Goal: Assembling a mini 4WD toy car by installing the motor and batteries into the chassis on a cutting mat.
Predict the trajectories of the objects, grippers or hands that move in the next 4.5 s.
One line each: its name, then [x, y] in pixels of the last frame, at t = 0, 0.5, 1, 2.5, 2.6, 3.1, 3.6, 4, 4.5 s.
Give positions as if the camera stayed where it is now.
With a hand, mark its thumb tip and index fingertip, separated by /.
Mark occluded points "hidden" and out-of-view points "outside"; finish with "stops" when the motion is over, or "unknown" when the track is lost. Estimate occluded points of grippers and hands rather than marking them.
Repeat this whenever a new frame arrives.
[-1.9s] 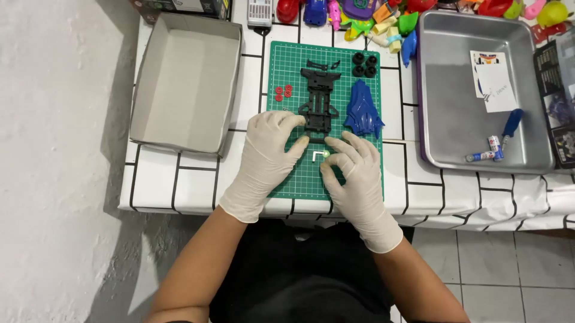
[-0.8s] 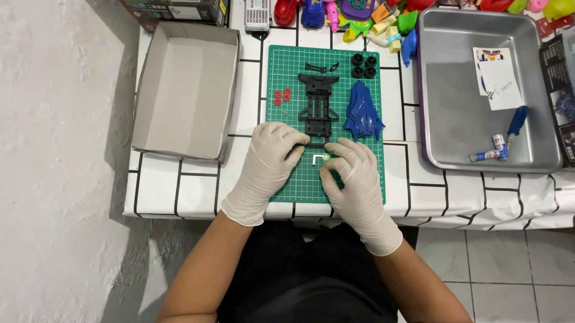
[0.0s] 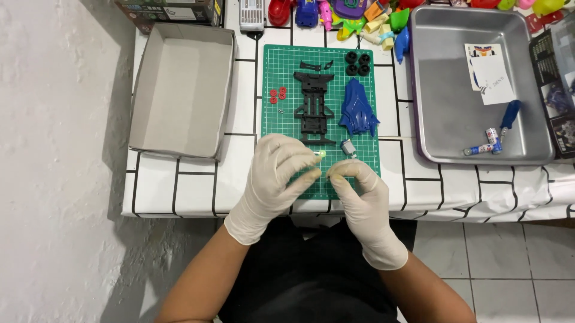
small metal contact strip: [327, 174] [336, 188] [329, 193] hidden hidden hidden hidden hidden hidden
left hand: [323, 170]/[318, 166] [337, 192]/[335, 190] [333, 193]/[332, 185] [309, 135]/[308, 98] stops
right hand: [330, 175]/[332, 179] [338, 183]/[334, 188] [328, 194]/[331, 192] [313, 120]/[319, 121] [313, 120]/[318, 121] [312, 119]/[318, 121] [316, 112]/[314, 114] [313, 120]/[313, 113] [315, 114]/[312, 113]

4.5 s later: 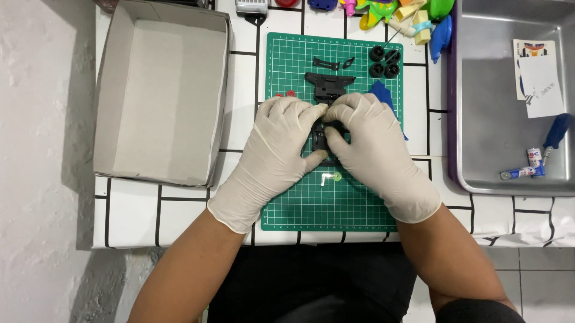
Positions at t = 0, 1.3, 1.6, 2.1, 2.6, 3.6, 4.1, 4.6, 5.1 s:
L-shaped metal contact strip: [325, 177] [325, 177] [325, 177] [325, 177] [330, 149] [343, 81] [341, 117] [344, 107] [345, 110]
left hand: [322, 154]/[324, 109] [328, 157]/[328, 112] [322, 129]/[325, 123] [325, 130]/[323, 134] [328, 137]/[326, 138] [349, 86]/[346, 75] [351, 99]/[349, 87] [351, 105]/[349, 90] [353, 109]/[352, 93]
right hand: [333, 131]/[330, 128] [350, 119]/[340, 115] [357, 109]/[349, 113] [344, 166]/[344, 165] [327, 187]/[331, 187] [369, 87]/[359, 78] [343, 102]/[352, 100] [354, 98]/[358, 103] [355, 99]/[356, 102]

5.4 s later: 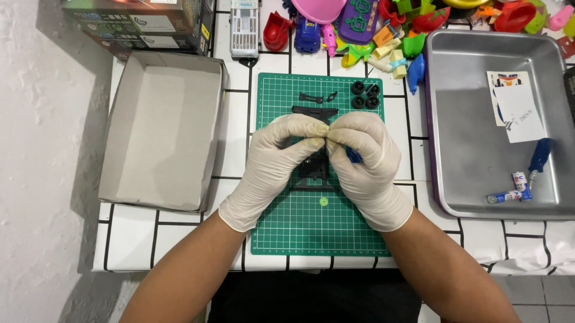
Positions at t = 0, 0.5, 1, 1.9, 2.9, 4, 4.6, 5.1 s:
L-shaped metal contact strip: [326, 140] [325, 141] [326, 135] [319, 144] [316, 161] [310, 160] [310, 162] [309, 166]
left hand: [326, 140]/[324, 127] [327, 143]/[323, 130] [327, 139]/[325, 123] [316, 127]/[311, 111] [305, 161]/[317, 114] [312, 179]/[317, 125] stops
right hand: [332, 130]/[329, 133] [328, 129]/[328, 135] [331, 126]/[329, 129] [319, 134]/[322, 134] [328, 163]/[325, 160] [319, 158]/[323, 165] [319, 161]/[320, 166] [319, 165]/[319, 169]

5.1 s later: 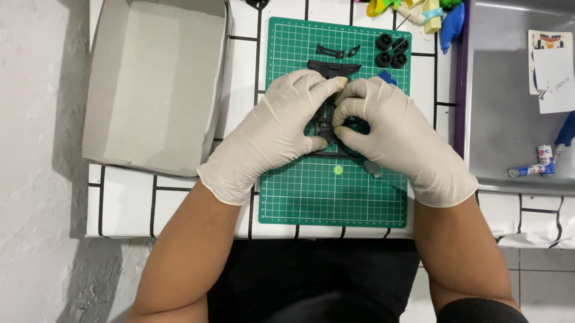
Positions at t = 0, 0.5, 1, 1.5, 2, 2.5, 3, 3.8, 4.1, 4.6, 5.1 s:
left hand: [329, 148]/[344, 82] [329, 147]/[344, 81] [331, 131]/[345, 80] [308, 105]/[337, 107] [340, 86]/[332, 93] [321, 80]/[312, 92] [330, 79]/[326, 84] [325, 81]/[331, 77] [312, 70]/[319, 68] [311, 68]/[316, 67] [330, 79]/[336, 71]
right hand: [340, 130]/[340, 134] [336, 130]/[339, 132] [366, 95]/[353, 92] [363, 110]/[343, 109] [373, 82]/[369, 85] [395, 69]/[405, 102] [384, 69]/[388, 101] [370, 73]/[363, 82] [379, 70]/[370, 79] [377, 73]/[374, 75] [349, 86]/[349, 80]

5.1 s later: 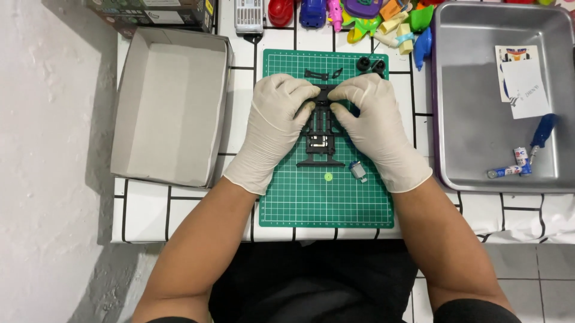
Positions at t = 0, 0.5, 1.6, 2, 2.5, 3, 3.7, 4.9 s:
small silver and blue motor: [358, 170] [358, 170] [358, 170] [358, 170] [358, 170] [358, 170] [358, 170] [335, 95]
left hand: [314, 99]/[318, 93] [316, 98]/[318, 97] [281, 83]/[279, 108] [271, 80]/[275, 103] [264, 87]/[261, 64] [266, 85]/[258, 50] [307, 92]/[308, 93] [321, 104]/[322, 95]
right hand: [332, 104]/[330, 99] [334, 106]/[331, 103] [389, 77]/[382, 113] [409, 62]/[389, 92] [424, 68]/[419, 54] [418, 71]/[415, 51] [404, 117]/[394, 116] [325, 108]/[333, 86]

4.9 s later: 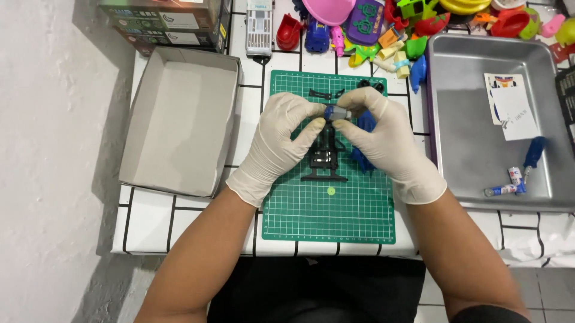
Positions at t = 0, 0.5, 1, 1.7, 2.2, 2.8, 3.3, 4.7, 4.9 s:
small silver and blue motor: [337, 113] [338, 121] [333, 123] [332, 123] [331, 121] [330, 125] [327, 129] stops
left hand: [325, 119]/[327, 111] [332, 121]/[332, 108] [327, 123]/[332, 111] [331, 126]/[331, 112] [330, 123]/[331, 109] [329, 125]/[329, 112] [339, 130]/[336, 112] stops
right hand: [329, 124]/[337, 103] [332, 128]/[340, 112] [338, 122]/[336, 113] [328, 130]/[332, 114] [330, 131]/[341, 107] [336, 128]/[341, 119] [335, 127]/[340, 120] [328, 133]/[342, 118] [328, 133]/[344, 115]

